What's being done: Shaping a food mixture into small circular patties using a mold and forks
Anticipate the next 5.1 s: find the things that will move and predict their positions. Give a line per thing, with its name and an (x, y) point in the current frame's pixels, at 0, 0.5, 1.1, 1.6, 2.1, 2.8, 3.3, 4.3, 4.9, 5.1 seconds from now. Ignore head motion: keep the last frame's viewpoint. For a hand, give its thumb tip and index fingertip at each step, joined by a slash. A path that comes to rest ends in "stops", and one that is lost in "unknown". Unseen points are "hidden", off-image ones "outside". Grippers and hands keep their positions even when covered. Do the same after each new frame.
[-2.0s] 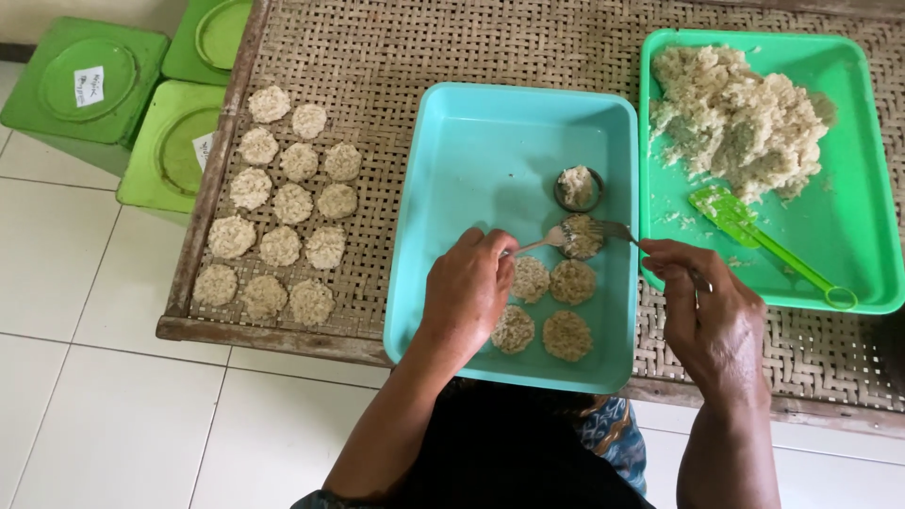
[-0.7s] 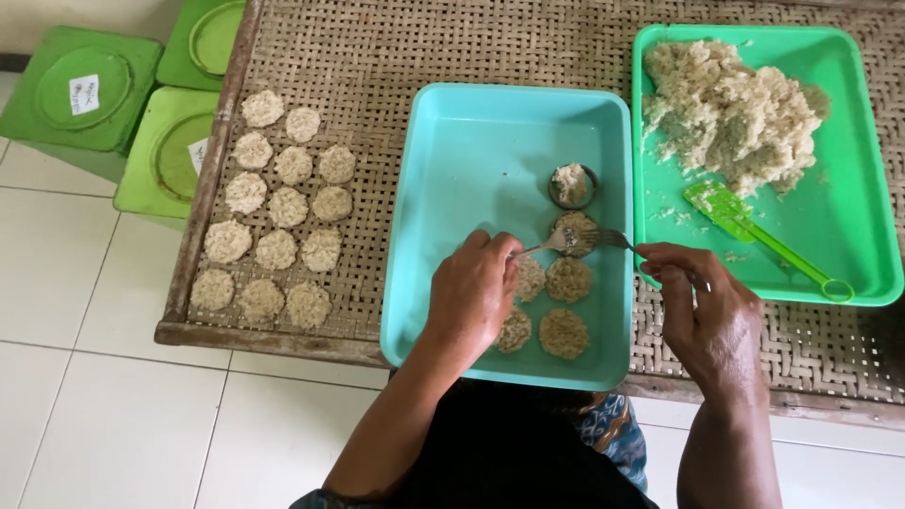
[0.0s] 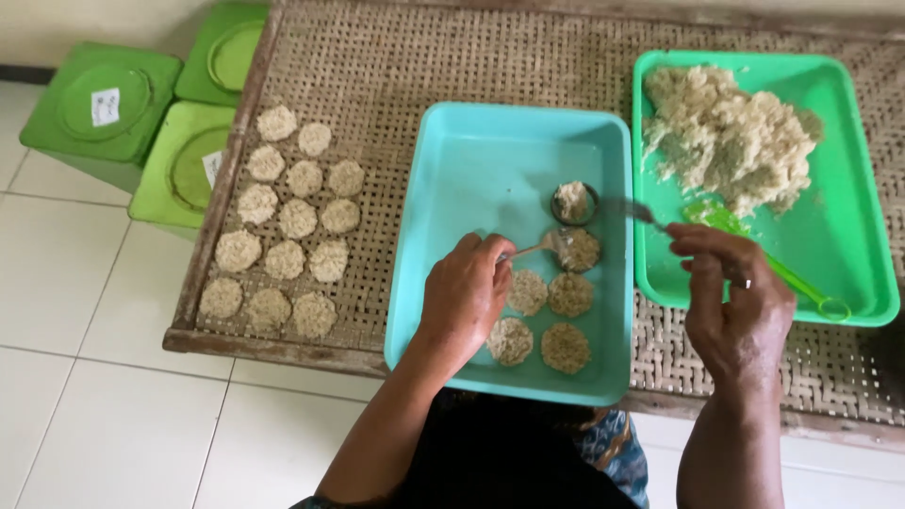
small silver fork: (533, 249) (527, 202) (538, 205) (536, 209) (541, 198) (525, 195) (529, 195) stops
darker metal fork: (658, 225) (619, 184) (620, 188) (611, 190) (611, 189) (616, 191) (605, 186) (612, 182) (605, 186) (604, 183)
left hand: (501, 269)/(505, 255) (500, 221)/(500, 211) (508, 224)/(510, 214) (510, 224)/(511, 218) (510, 215)/(512, 209) (497, 213)/(498, 204) (503, 211)/(505, 205) stops
right hand: (699, 250)/(689, 241) (655, 173)/(663, 152) (653, 185)/(647, 170) (636, 196)/(624, 192) (637, 196)/(627, 193) (650, 197)/(639, 193) (643, 193)/(628, 190) (651, 194)/(634, 192) (646, 193)/(631, 190) (644, 192)/(628, 189)

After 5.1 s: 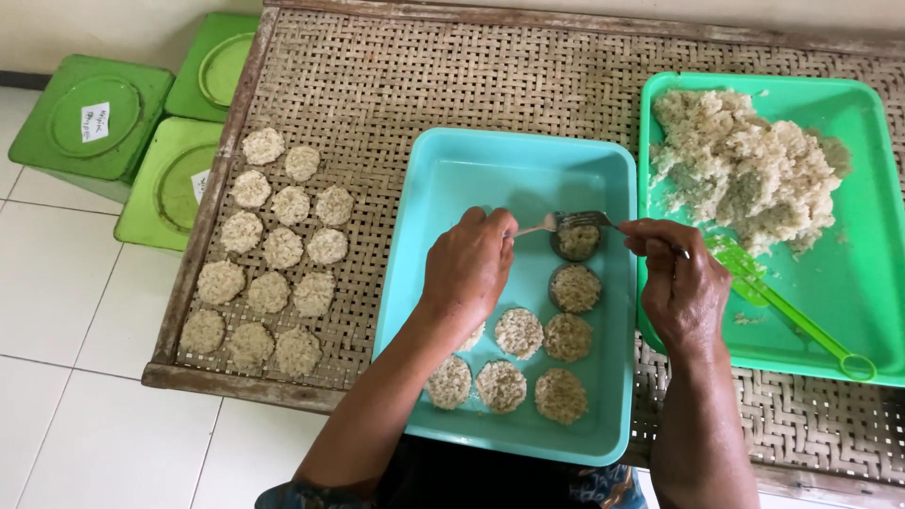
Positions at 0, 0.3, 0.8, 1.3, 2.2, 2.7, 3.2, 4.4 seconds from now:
small silver fork: (534, 228) (537, 230) (543, 229) (546, 235) (534, 248) stops
darker metal fork: (615, 226) (617, 225) (629, 225) (636, 231) (622, 247) (618, 246) (631, 244) (629, 244)
left hand: (503, 246)/(506, 238) (505, 247)/(507, 240) (514, 241)/(514, 239) (511, 247)/(513, 246) (502, 256)/(502, 256) stops
right hand: (660, 238)/(642, 235) (660, 239)/(643, 237) (669, 239)/(659, 235) (670, 240)/(662, 236) (664, 247)/(658, 243) (666, 247)/(658, 241) (677, 242)/(667, 239) (675, 240)/(669, 235)

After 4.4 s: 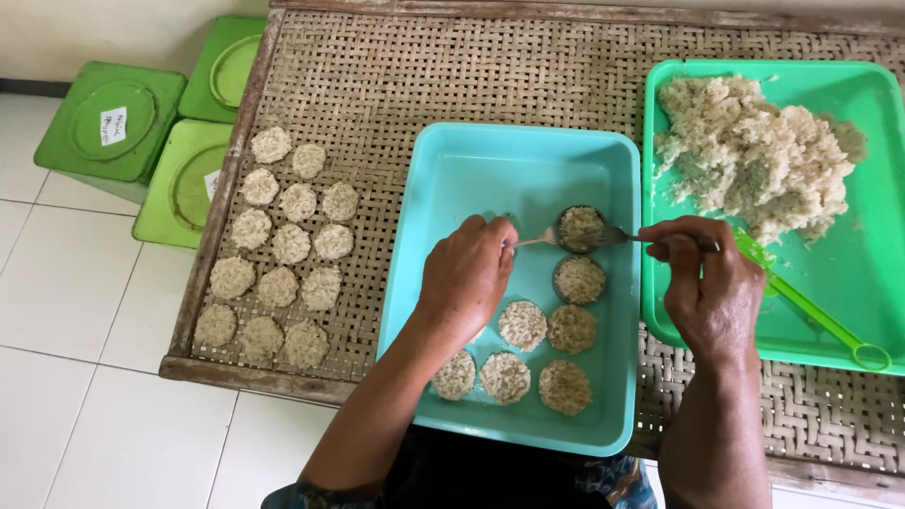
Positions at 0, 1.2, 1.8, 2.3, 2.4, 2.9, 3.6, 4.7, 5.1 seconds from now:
darker metal fork: (635, 238) (633, 233) (632, 233) (619, 231) (614, 233) (621, 231) (634, 227) (647, 235) (640, 236)
right hand: (682, 232)/(675, 228) (675, 232)/(669, 227) (678, 234)/(675, 229) (658, 236)/(653, 230) (653, 240)/(637, 238) (654, 234)/(649, 228) (676, 231)/(665, 226) (693, 236)/(680, 232) (687, 233)/(677, 231)

